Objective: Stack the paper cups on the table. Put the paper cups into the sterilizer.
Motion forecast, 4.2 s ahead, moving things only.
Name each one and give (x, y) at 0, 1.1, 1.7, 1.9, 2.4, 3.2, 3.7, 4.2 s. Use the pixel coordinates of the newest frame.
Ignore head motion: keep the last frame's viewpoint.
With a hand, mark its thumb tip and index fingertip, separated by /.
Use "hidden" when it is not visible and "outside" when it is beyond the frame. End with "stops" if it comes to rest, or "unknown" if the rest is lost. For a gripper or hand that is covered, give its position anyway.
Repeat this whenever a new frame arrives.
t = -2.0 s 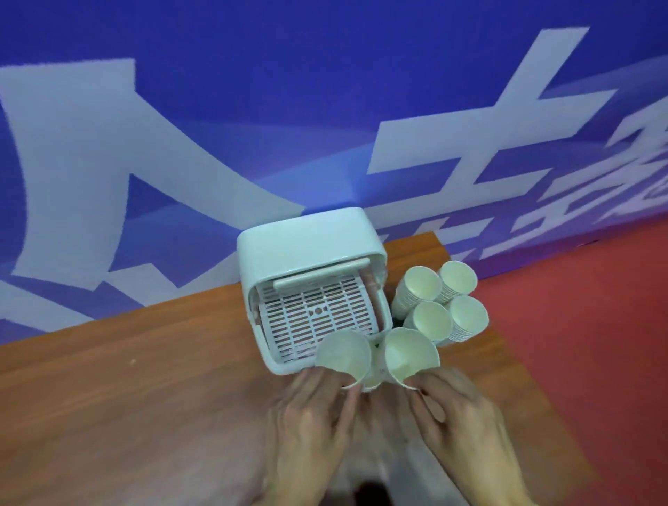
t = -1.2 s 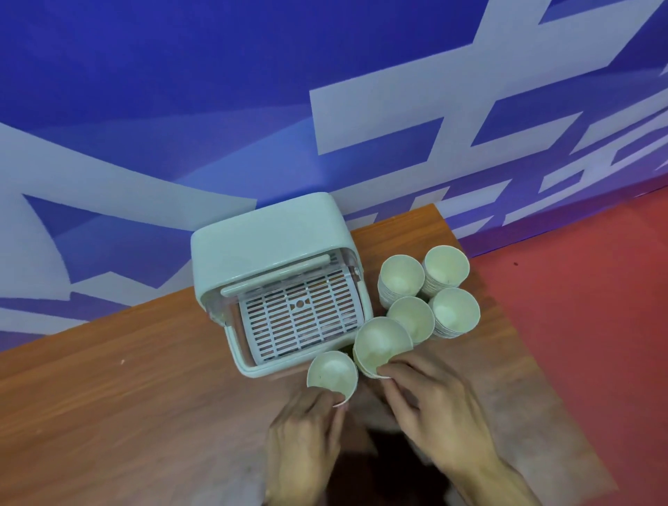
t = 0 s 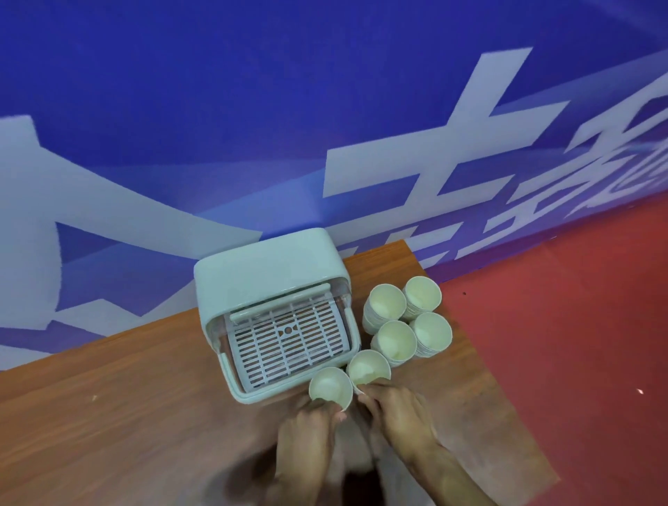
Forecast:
white paper cup stack: (331, 388) (278, 362) (258, 343) (253, 334) hidden hidden (247, 323) (247, 323)
white paper cup stack: (368, 371) (325, 336) (300, 326) (294, 319) hidden hidden (283, 310) (283, 310)
left hand: (348, 412)/(340, 408) (288, 413)/(276, 405) (271, 374)/(261, 372) (265, 358)/(254, 357) (251, 344)/(247, 321) (266, 363)/(257, 325) (374, 346)/(374, 332) (408, 357)/(399, 345)
right hand: (361, 395)/(366, 392) (332, 371)/(331, 361) (307, 351)/(299, 340) (298, 336)/(291, 324) (307, 324)/(296, 330) (299, 332)/(289, 310) (395, 331)/(380, 319) (436, 365)/(431, 343)

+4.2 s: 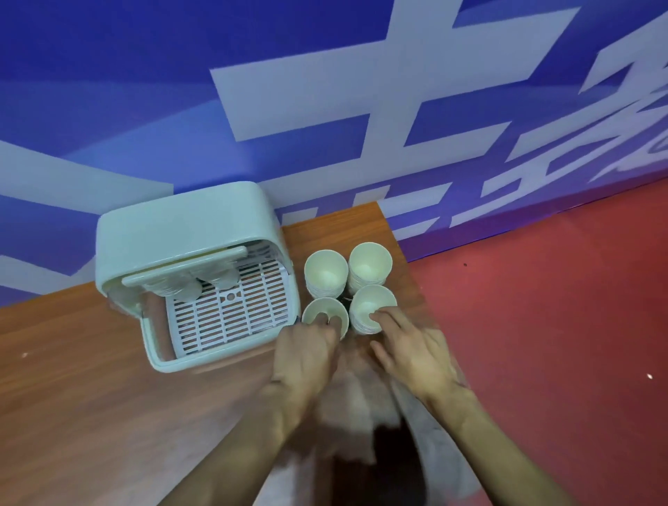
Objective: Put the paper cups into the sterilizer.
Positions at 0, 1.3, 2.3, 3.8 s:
white paper cup stack: (325, 317) (190, 334) (165, 309) (158, 314)
white paper cup stack: (373, 308) (293, 312) (217, 295) (206, 296)
white paper cup stack: (326, 272) (326, 272) (326, 272) (330, 258)
left hand: (341, 335)/(334, 321) (200, 371)/(189, 378) (155, 359)/(154, 346) (308, 314)/(323, 291)
right hand: (376, 345)/(375, 320) (292, 333)/(292, 334) (241, 331)/(226, 321) (385, 281)/(377, 274)

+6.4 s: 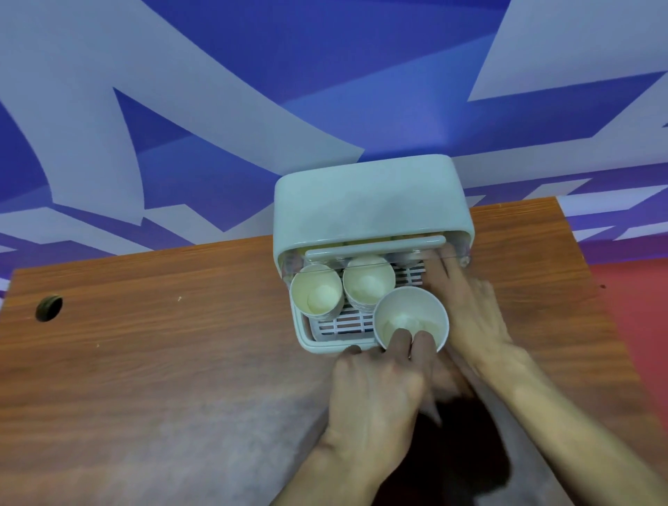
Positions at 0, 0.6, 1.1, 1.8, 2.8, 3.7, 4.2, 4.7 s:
white paper cup stack: hidden (448, 282) (473, 285) (436, 271) stops
clear sterilizer lid with white handle: (375, 247) (375, 247) (375, 247) (375, 247) (375, 247) (375, 257) (384, 338) (389, 341)

